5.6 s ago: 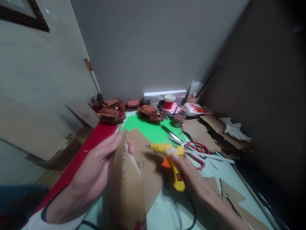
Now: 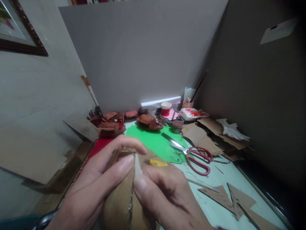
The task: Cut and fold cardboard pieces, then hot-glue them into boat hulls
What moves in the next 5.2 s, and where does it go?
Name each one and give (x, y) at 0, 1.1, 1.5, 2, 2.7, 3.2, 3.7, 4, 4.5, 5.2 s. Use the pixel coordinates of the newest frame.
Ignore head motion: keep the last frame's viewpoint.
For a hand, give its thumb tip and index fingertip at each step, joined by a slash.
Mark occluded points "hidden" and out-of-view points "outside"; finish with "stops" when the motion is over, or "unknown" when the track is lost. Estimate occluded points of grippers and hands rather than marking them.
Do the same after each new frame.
brown cardboard boat hull: (125, 197) (129, 195) (127, 190) (128, 185) (128, 184) (131, 183) (129, 182) (130, 182) stops
left hand: (135, 155)/(138, 152) (135, 151)/(140, 156) (130, 147)/(133, 149) (126, 146)/(132, 148) (128, 146)/(134, 146) (127, 146)/(134, 147) (125, 145)/(133, 146) (127, 146)/(134, 146) (128, 147)/(136, 148) (127, 143)/(135, 149)
right hand: (135, 171)/(149, 209) (133, 173)/(129, 186) (135, 173)/(132, 186) (134, 180)/(142, 195) (135, 185)/(137, 187) (135, 196)/(135, 180) (144, 179)/(144, 191) (136, 183)/(139, 186) (142, 190)/(134, 181) (139, 190)/(136, 186)

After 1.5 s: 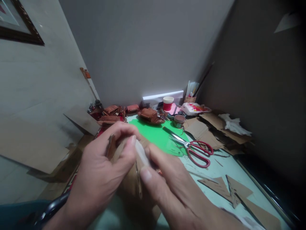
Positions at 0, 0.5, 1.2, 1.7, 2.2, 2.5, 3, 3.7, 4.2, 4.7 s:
brown cardboard boat hull: (133, 178) (133, 173) (134, 172) (136, 171) (134, 170) (135, 171) (137, 170) (137, 171) (137, 171) (141, 176)
left hand: (135, 137)/(138, 139) (131, 136)/(137, 138) (132, 137)/(139, 137) (131, 137)/(139, 138) (130, 136)/(137, 137) (131, 137)/(139, 137) (133, 138)/(141, 139) (132, 134)/(139, 140) (130, 135)/(138, 140) (134, 139)/(145, 133)
right hand: (141, 162)/(138, 174) (139, 169)/(148, 183) (140, 174)/(142, 175) (140, 184)/(140, 169) (149, 168)/(149, 179) (141, 172)/(144, 175) (147, 179)/(138, 170) (145, 178)/(141, 174) (144, 177)/(144, 178) (143, 162)/(155, 188)

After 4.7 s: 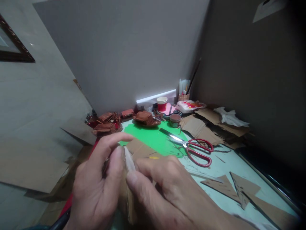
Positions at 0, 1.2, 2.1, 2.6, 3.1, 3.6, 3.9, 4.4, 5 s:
brown cardboard boat hull: (126, 192) (126, 201) (126, 192) (124, 192) (125, 189) (126, 190) (126, 189) (126, 188) (126, 185)
left hand: (118, 148)/(131, 140) (124, 151)/(127, 174) (123, 143)/(123, 164) (125, 141)/(117, 161) (126, 140)/(118, 160) (126, 142)/(118, 162) (126, 142)/(121, 162) (124, 142)/(119, 164) (126, 142)/(118, 163)
right hand: (129, 175)/(145, 204) (127, 173)/(143, 207) (127, 181)/(138, 195) (125, 185)/(135, 188) (129, 183)/(137, 187) (129, 189)/(133, 190) (130, 187)/(130, 190) (130, 186)/(135, 190) (129, 192)/(130, 192)

